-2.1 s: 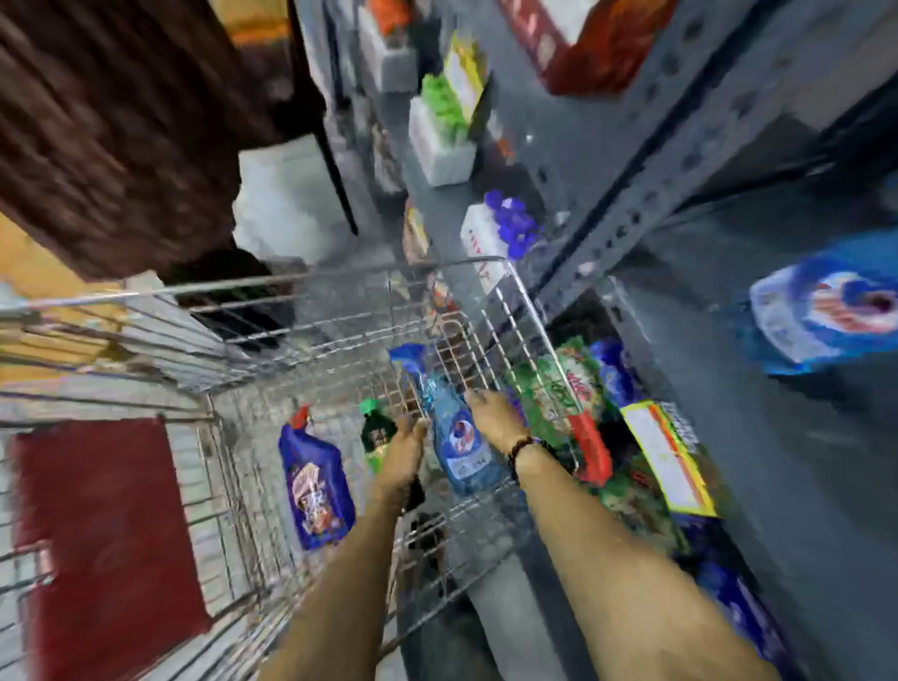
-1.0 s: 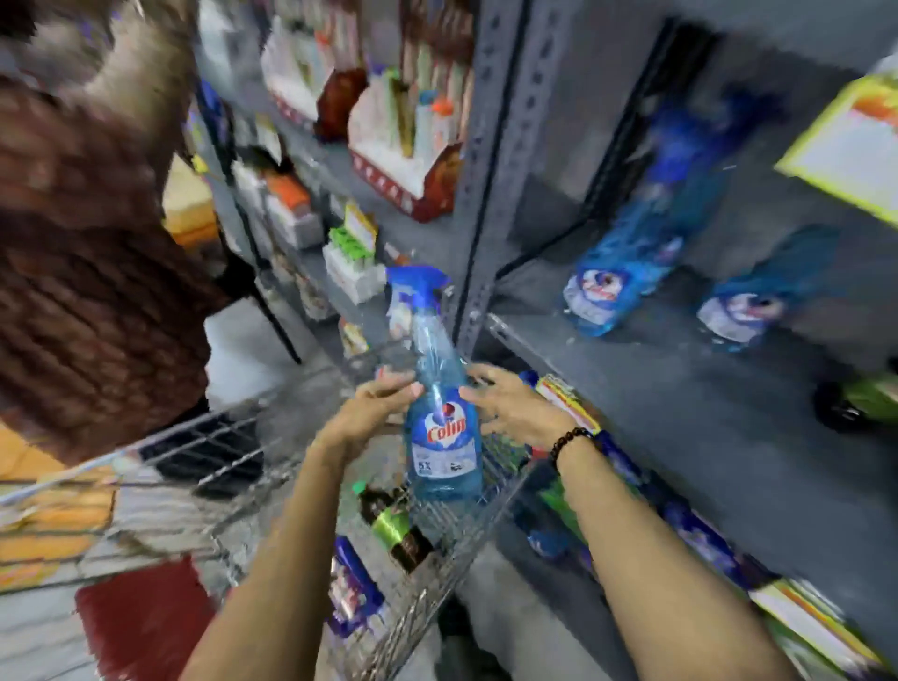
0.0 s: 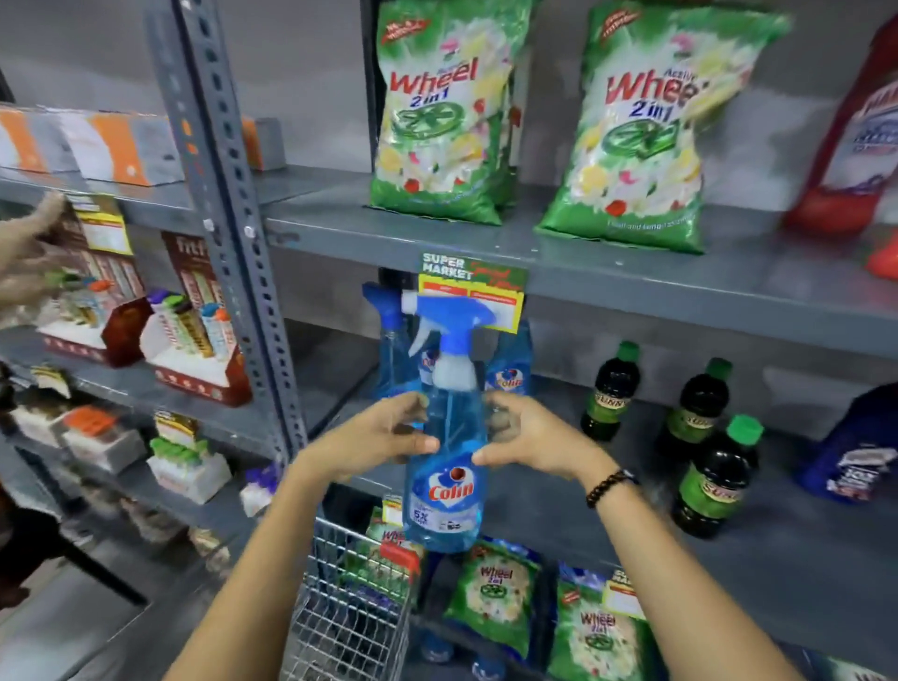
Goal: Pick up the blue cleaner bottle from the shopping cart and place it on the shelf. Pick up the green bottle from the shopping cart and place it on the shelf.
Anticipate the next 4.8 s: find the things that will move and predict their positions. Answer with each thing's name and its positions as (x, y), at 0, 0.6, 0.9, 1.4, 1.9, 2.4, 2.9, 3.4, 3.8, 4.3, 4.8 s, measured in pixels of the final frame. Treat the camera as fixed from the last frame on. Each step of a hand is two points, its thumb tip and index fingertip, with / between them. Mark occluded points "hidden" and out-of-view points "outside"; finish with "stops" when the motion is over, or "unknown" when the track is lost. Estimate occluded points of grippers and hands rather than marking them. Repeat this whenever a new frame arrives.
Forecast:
blue Colin spray bottle: (449, 442) (486, 407) stops
dark green Sunny bottle: outside outside outside outside outside outside (274, 489) (532, 428) (599, 469) (619, 461) (612, 456)
left hand: (435, 448)/(432, 417) (477, 408)/(469, 382) (411, 470)/(400, 458) outside outside outside (226, 475)/(287, 471) (507, 419)/(533, 406) (577, 452)/(588, 438) (595, 452)/(598, 438) (361, 573)/(387, 578)
right hand: (473, 459)/(459, 412) (503, 425)/(501, 393) (493, 460)/(500, 438) (279, 643)/(289, 658) outside outside (299, 491)/(298, 464) (565, 457)/(565, 403) (618, 486)/(619, 455) (635, 483)/(640, 454) (440, 564)/(444, 550)

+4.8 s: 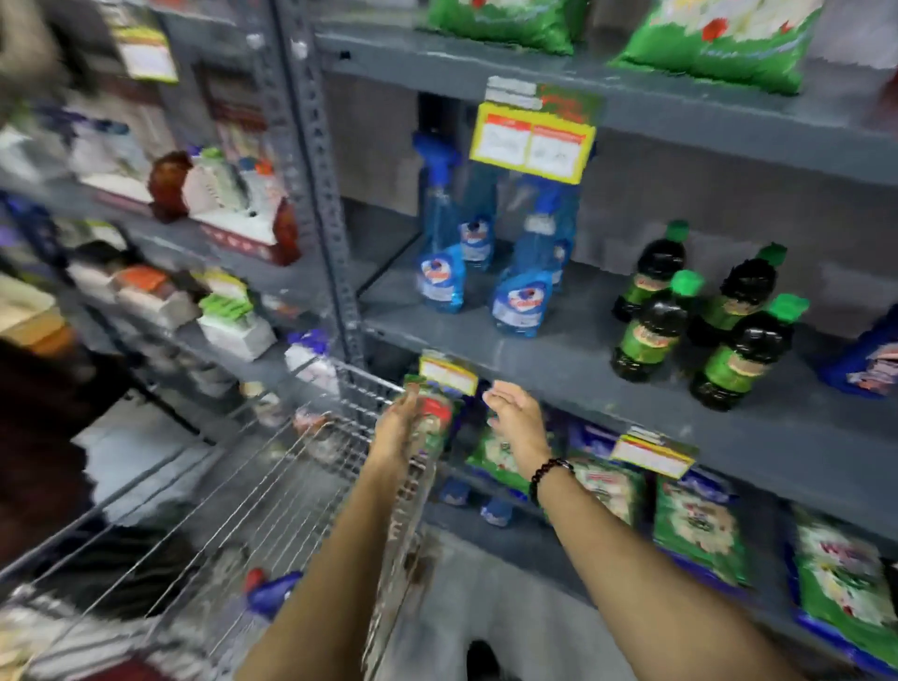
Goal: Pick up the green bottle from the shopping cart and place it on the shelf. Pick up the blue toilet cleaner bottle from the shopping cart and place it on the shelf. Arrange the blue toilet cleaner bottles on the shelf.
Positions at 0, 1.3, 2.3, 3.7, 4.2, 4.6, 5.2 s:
blue Harpic toilet cleaner bottle: (276, 594) (286, 597) (806, 226) outside outside stops
left hand: (415, 399)/(438, 402) (260, 616)/(266, 609) (746, 198)/(755, 137) outside/(881, 414) outside/(847, 432) outside/(848, 429) outside/(851, 426)
right hand: (483, 399)/(486, 391) (291, 577)/(292, 578) (878, 204)/(877, 158) outside outside outside outside

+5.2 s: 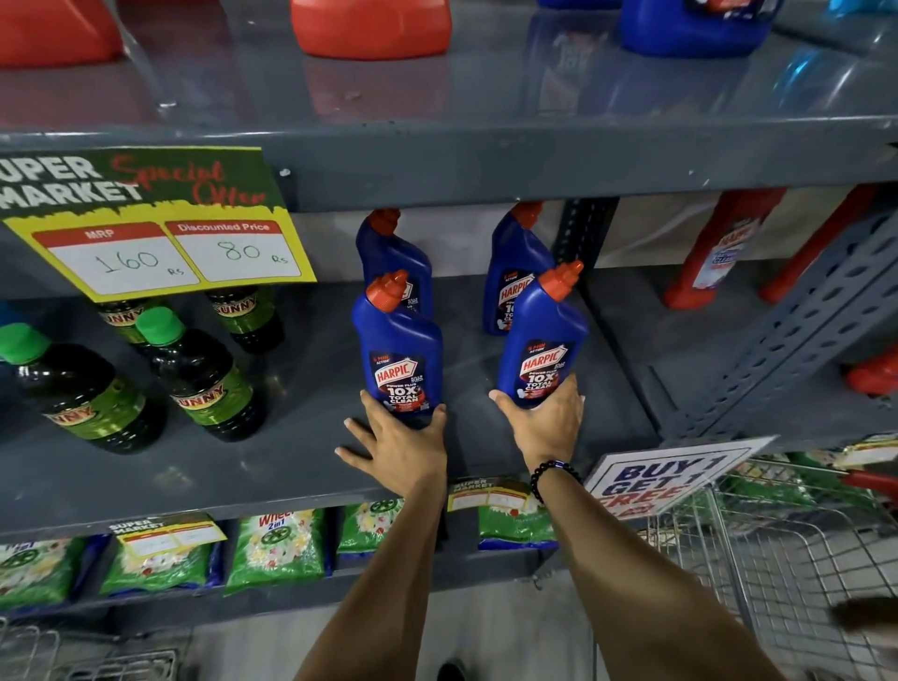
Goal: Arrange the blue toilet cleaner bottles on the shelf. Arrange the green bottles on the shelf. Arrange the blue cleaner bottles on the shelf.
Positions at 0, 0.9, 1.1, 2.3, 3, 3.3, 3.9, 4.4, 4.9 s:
left hand: (443, 405)/(362, 394) (428, 425)/(338, 408) (357, 450)/(293, 424) (131, 438)/(98, 417) (131, 435)/(98, 416) (134, 437)/(96, 417) outside outside outside
right hand: (489, 391)/(560, 370) (491, 410)/(583, 385) (470, 430)/(557, 416) (189, 432)/(248, 413) (191, 430)/(253, 408) (192, 430)/(254, 408) (69, 505)/(146, 457) outside outside

